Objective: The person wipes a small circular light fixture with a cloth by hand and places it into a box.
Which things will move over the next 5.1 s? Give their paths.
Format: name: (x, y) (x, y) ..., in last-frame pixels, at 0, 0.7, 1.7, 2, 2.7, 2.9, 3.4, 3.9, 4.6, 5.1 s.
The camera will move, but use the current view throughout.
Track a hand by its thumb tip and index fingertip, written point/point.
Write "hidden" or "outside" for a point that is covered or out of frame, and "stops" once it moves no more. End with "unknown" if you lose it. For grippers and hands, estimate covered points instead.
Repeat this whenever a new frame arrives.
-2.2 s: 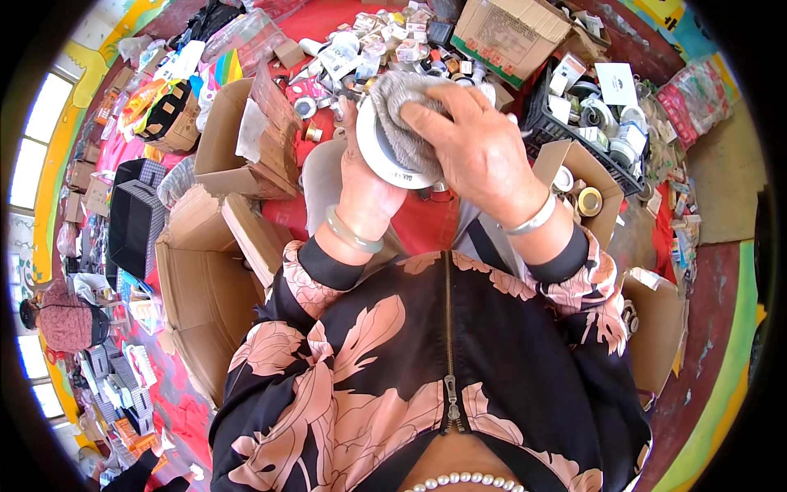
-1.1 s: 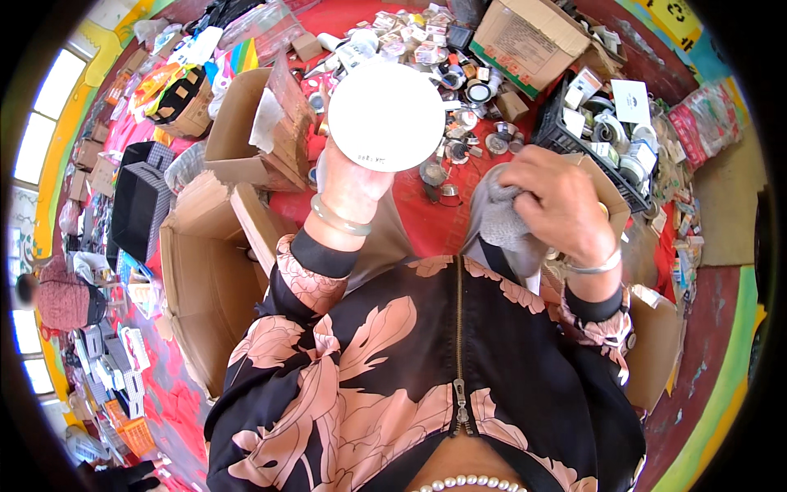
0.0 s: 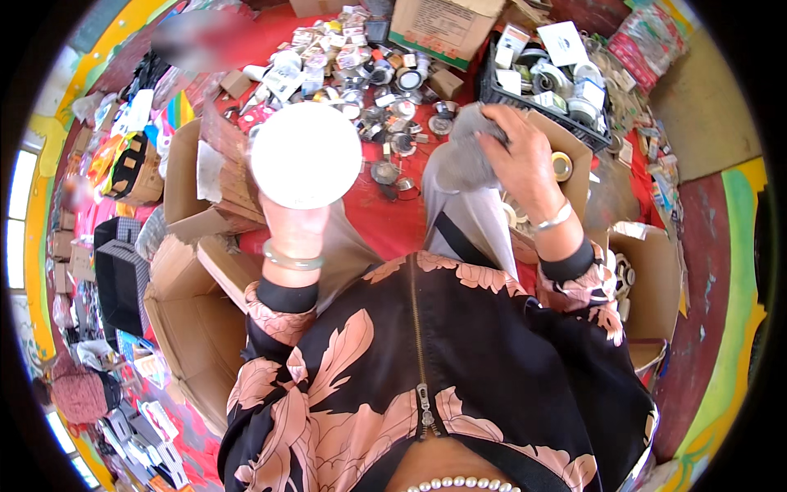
white round downlight with printed rim: (306, 155) (343, 171) (556, 118) (566, 199) (562, 201) (561, 201) (558, 203) (555, 209) (507, 208) (507, 208)
gray cloth: (467, 154) (436, 161) (456, 99) (351, 91) (358, 115) (360, 116) (359, 116) (362, 117) (368, 119) (367, 122)
left hand: (267, 150)/(288, 122) (322, 132)/(365, 109) (396, 51)/(430, 61) (298, 72)/(325, 73) (309, 90)/(328, 94) (310, 90)/(329, 93) (308, 95)/(329, 96) (311, 95)/(332, 97) (317, 95)/(338, 100) (319, 99)/(338, 103)
right hand: (485, 136)/(482, 113) (455, 153)/(444, 122) (575, 140)/(573, 137) (575, 203)/(579, 207) (547, 209)/(546, 212) (540, 208)/(538, 211) (558, 212)/(559, 218) (555, 220)/(549, 217) (530, 214)/(527, 218) (538, 204)/(539, 214)

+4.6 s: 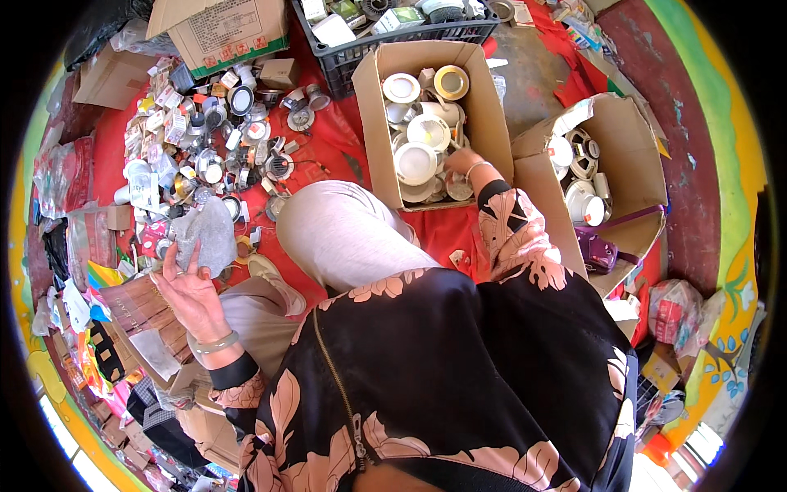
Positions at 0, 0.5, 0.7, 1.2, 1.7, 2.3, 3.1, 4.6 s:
white round downlight with printed rim: (416, 162) (416, 162) (416, 162) (416, 162) (416, 162) (416, 162) (416, 162) (469, 114)
right hand: (445, 153)/(445, 156) (450, 129)/(457, 138) (459, 135)/(464, 138) (475, 147)/(471, 148) (470, 149)/(469, 147) (462, 143)/(461, 130) (460, 138)/(462, 124) (470, 124)/(466, 128)

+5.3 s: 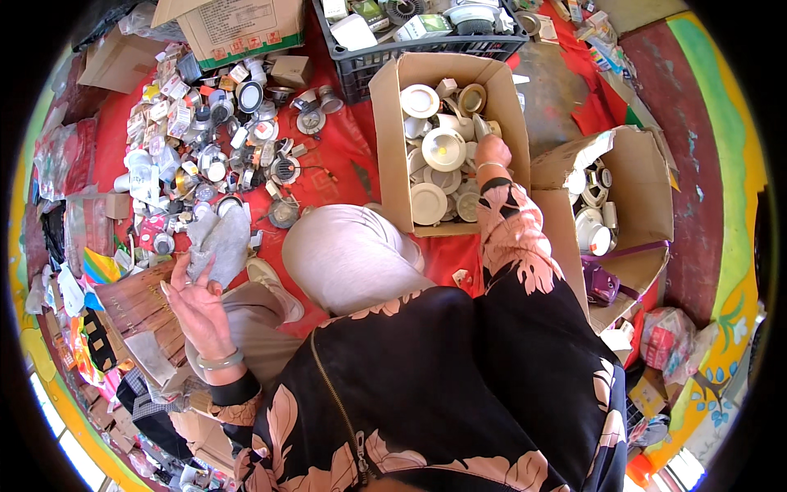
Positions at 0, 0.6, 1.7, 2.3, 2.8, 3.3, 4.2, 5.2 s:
gray cloth: (221, 244) (224, 242) (221, 246) (218, 248) (221, 248) (213, 252) (201, 407) (130, 366)
white downlight with yellow center: (444, 149) (444, 149) (441, 133) (440, 183) (424, 196) (428, 199) hidden hidden
left hand: (161, 288)/(181, 255) (164, 286)/(186, 256) (164, 280)/(181, 253) (163, 283)/(179, 255) (165, 284)/(181, 256) (171, 285)/(173, 264) (204, 394)/(182, 364) (107, 389)/(106, 378)
right hand: (486, 140)/(485, 143) (475, 137)/(478, 136) (455, 157)/(453, 150) (461, 182)/(456, 183) (444, 192)/(448, 189) (441, 150)/(440, 155) (152, 411)/(142, 425) (195, 247)/(199, 249)

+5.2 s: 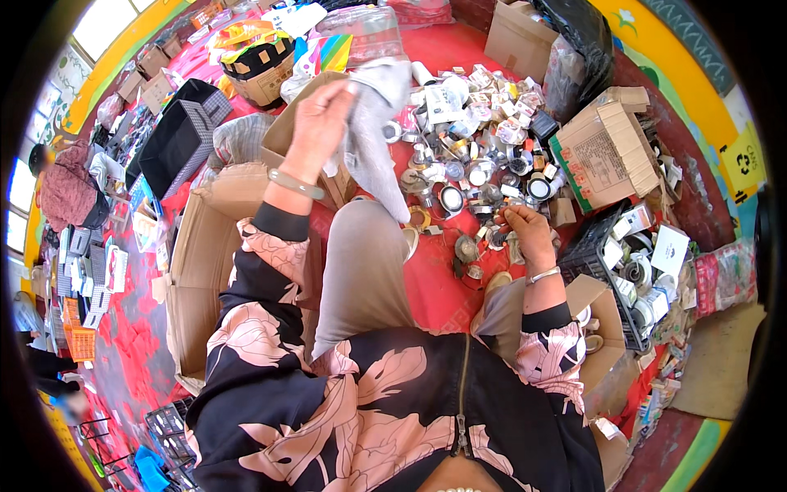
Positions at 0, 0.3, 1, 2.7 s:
gray cloth: (374, 129) (329, 152) (339, 153) (339, 153)
crumpled white paper: hidden hidden (509, 206) (360, 115)
left hand: (352, 89)/(355, 89) (294, 127)/(297, 126) (501, 225)/(499, 217) (296, 92)/(299, 99)
right hand: (507, 211)/(499, 212) (501, 210)/(495, 212) (526, 200)/(519, 188) (544, 216)/(538, 209)

